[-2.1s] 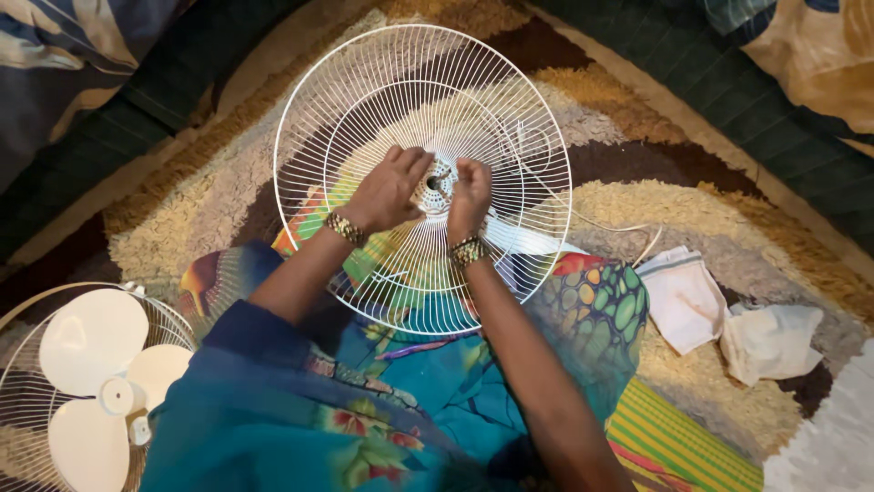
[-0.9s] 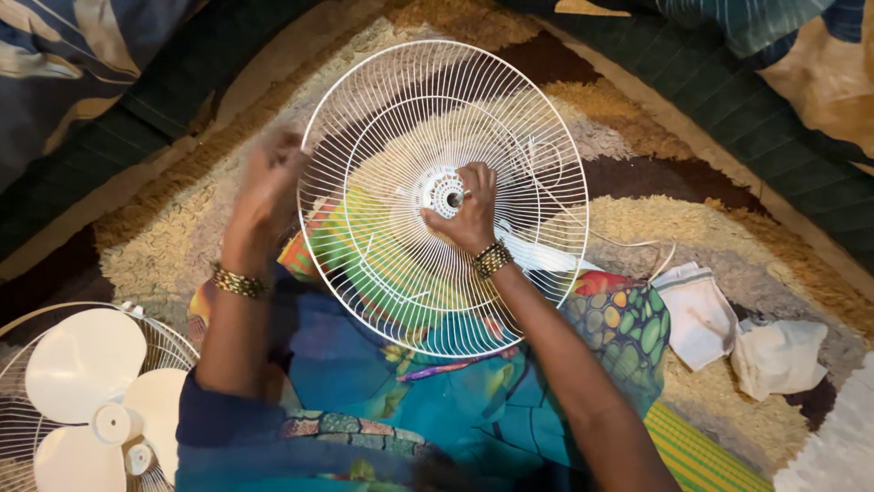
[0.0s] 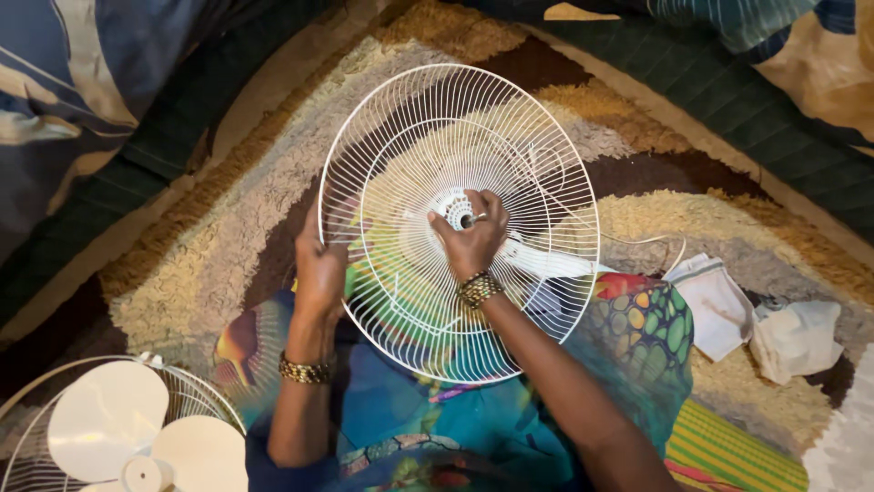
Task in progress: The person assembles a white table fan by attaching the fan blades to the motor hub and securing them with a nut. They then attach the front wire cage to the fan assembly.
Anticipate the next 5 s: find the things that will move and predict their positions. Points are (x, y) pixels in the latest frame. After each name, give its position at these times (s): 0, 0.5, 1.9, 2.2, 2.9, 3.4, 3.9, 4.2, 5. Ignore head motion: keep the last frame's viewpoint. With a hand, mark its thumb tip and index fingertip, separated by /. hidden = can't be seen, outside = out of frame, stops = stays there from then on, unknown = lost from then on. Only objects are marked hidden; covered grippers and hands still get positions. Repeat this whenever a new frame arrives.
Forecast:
left hand: (354, 230)/(332, 184) (352, 259)/(332, 191) (357, 263)/(337, 195) (364, 287)/(336, 218) (353, 239)/(336, 198) (362, 230)/(344, 164) (358, 248)/(350, 179) (359, 237)/(347, 166) (357, 254)/(351, 177)
right hand: (428, 217)/(463, 197) (441, 220)/(460, 199) (456, 194)/(455, 192) (454, 197)/(449, 194) (450, 204)/(446, 199) (440, 210)/(478, 189) (445, 222)/(470, 200) (441, 212)/(494, 198) (451, 202)/(480, 203)

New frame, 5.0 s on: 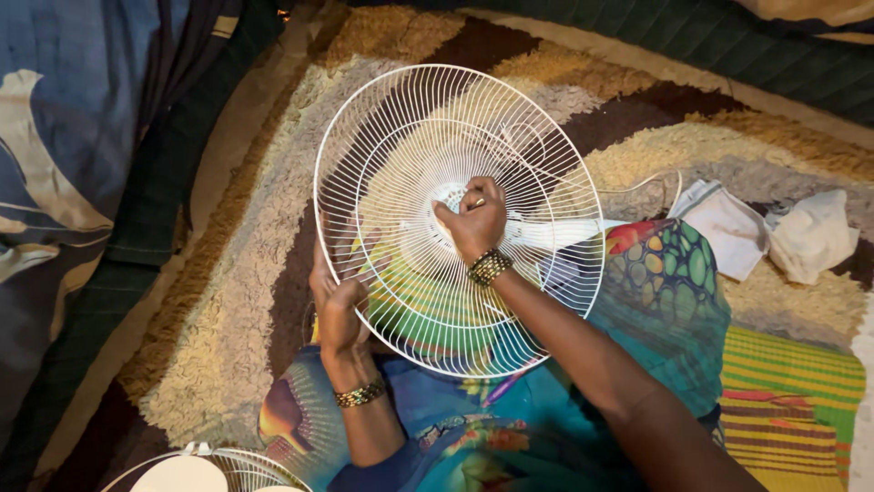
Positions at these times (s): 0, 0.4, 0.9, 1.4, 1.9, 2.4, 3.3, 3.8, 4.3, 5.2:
left hand: (363, 288)/(333, 214) (358, 282)/(326, 216) (360, 287)/(328, 217) (360, 280)/(329, 215) (360, 281)/(326, 216) (416, 129)/(446, 115) (462, 146)/(474, 150) (449, 149)/(465, 145) (429, 159)/(441, 146) (469, 148)/(479, 154)
right hand: (438, 205)/(466, 199) (479, 211)/(496, 195) (434, 222)/(445, 210) (424, 197)/(453, 216) (439, 211)/(447, 212) (507, 186)/(504, 186) (504, 169)/(482, 184) (506, 165)/(479, 184) (511, 160)/(477, 185) (495, 169)/(470, 189)

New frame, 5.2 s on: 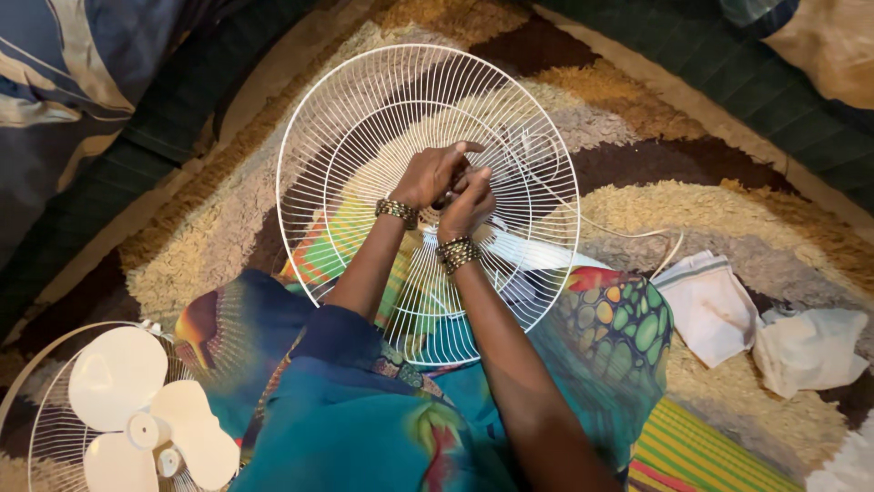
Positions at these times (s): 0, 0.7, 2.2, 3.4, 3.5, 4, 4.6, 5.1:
white fan body with rear wire grille: (430, 202) (431, 208) (401, 232) (414, 229) stops
white plastic grille lock nut: (441, 200) (439, 210) (411, 239) (422, 232) (424, 234) (424, 235) (417, 237) hidden
left hand: (459, 141)/(480, 151) (441, 152)/(467, 158) (394, 204)/(435, 228) (401, 207)/(429, 149) (406, 205)/(428, 151) (403, 204)/(424, 159) (379, 197)/(416, 159) (424, 202)/(455, 161)
right hand: (488, 170)/(461, 183) (487, 163)/(463, 189) (592, 390)/(591, 392) (464, 198)/(444, 191) (466, 198)/(443, 198) (460, 188)/(433, 198) (459, 189)/(428, 195) (433, 215)/(443, 202)

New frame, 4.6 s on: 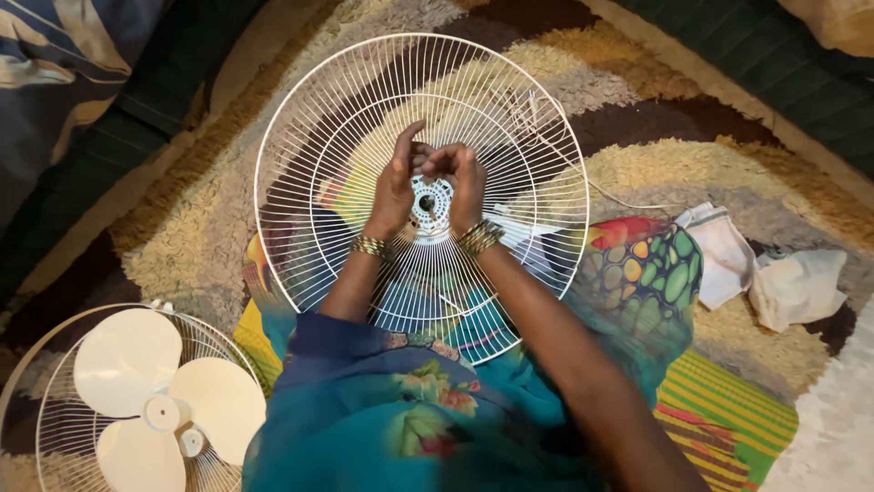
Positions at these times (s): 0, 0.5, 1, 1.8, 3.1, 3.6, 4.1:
left hand: (396, 161)/(424, 123) (443, 164)/(465, 123) (438, 155)/(463, 131) (453, 149)/(481, 128) (414, 144)/(439, 124) (410, 123)/(446, 111) (439, 162)/(466, 147)
right hand: (472, 152)/(437, 160) (450, 178)/(454, 166) (458, 172)/(447, 173) (450, 183)/(453, 172) (473, 157)/(453, 167) (472, 175)/(462, 172) (465, 169)/(446, 185)

